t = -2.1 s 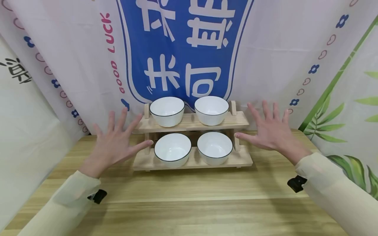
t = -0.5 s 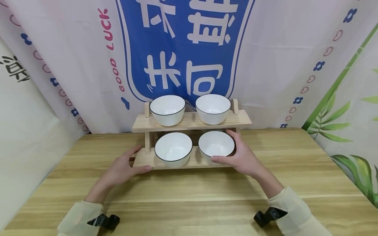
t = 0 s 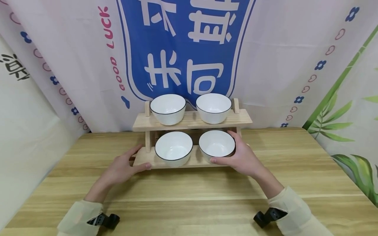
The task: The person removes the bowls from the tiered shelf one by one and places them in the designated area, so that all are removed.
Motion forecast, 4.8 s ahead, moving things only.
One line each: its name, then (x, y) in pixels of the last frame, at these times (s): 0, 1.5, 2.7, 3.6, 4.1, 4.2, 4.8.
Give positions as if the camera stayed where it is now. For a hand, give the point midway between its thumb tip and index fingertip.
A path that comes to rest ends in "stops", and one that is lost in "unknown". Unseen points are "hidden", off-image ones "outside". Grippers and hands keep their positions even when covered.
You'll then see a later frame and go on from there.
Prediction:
white bowl with black rim: (217, 146) (214, 146) (207, 155) (202, 159) (196, 165) (196, 166) (194, 171)
right hand: (214, 144) (210, 145) (203, 153) (198, 158) (193, 165) (191, 166) (189, 170)

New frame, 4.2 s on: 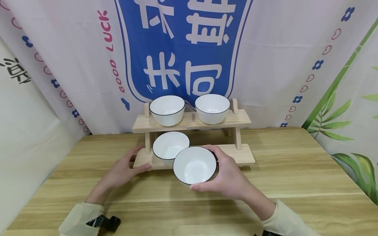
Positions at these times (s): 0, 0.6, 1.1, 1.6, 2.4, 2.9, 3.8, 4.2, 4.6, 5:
white bowl with black rim: (195, 166) (193, 171) (191, 175) (189, 180) (181, 189) (159, 195) stops
right hand: (190, 166) (189, 170) (187, 174) (186, 179) (178, 188) (157, 193) (163, 172) (180, 149) (188, 140) (185, 145)

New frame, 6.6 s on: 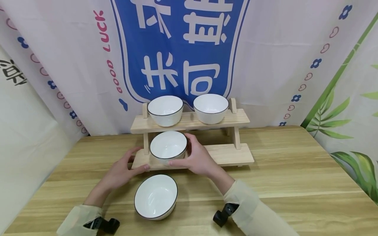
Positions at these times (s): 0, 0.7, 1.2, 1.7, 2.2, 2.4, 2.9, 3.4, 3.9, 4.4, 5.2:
white bowl with black rim: (168, 147) (170, 149) (178, 154) (182, 161) (188, 169) (190, 172) (197, 182) (199, 187) (199, 191) stops
right hand: (170, 146) (167, 147) (176, 151) (180, 159) (186, 168) (188, 170) (194, 181) (196, 186) (197, 190) (198, 181) (200, 169)

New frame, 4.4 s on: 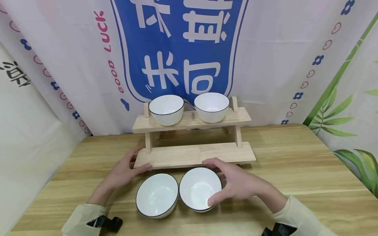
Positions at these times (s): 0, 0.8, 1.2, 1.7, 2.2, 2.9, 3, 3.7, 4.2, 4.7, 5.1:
white bowl with black rim: (211, 107) (211, 107) (211, 107) (211, 107) (211, 107) (211, 107) (211, 107) (221, 112) (228, 130) (235, 153) (241, 169)
right hand: (199, 180) (201, 168) (201, 161) (205, 143) (218, 117) (208, 104) (208, 103) (217, 108) (224, 128) (231, 153) (238, 167)

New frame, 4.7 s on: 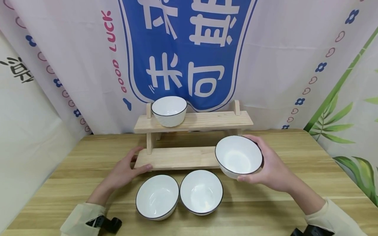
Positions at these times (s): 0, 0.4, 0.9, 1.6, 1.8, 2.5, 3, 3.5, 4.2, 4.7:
white bowl with black rim: (239, 157) (244, 172) (244, 184) (246, 188) (244, 188) (237, 190) stops
right hand: (234, 156) (240, 171) (240, 183) (241, 187) (241, 186) (223, 141) (211, 137) (204, 130) (186, 118) (180, 115)

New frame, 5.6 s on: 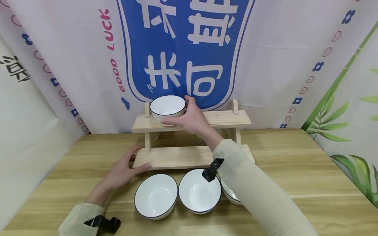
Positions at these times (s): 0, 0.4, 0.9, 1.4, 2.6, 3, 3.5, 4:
white bowl with black rim: (168, 110) (168, 110) (170, 111) (177, 112) (196, 116) (200, 118) (204, 119) (208, 122)
right hand: (170, 107) (166, 105) (169, 106) (175, 107) (194, 112) (197, 113) (201, 116) (206, 118)

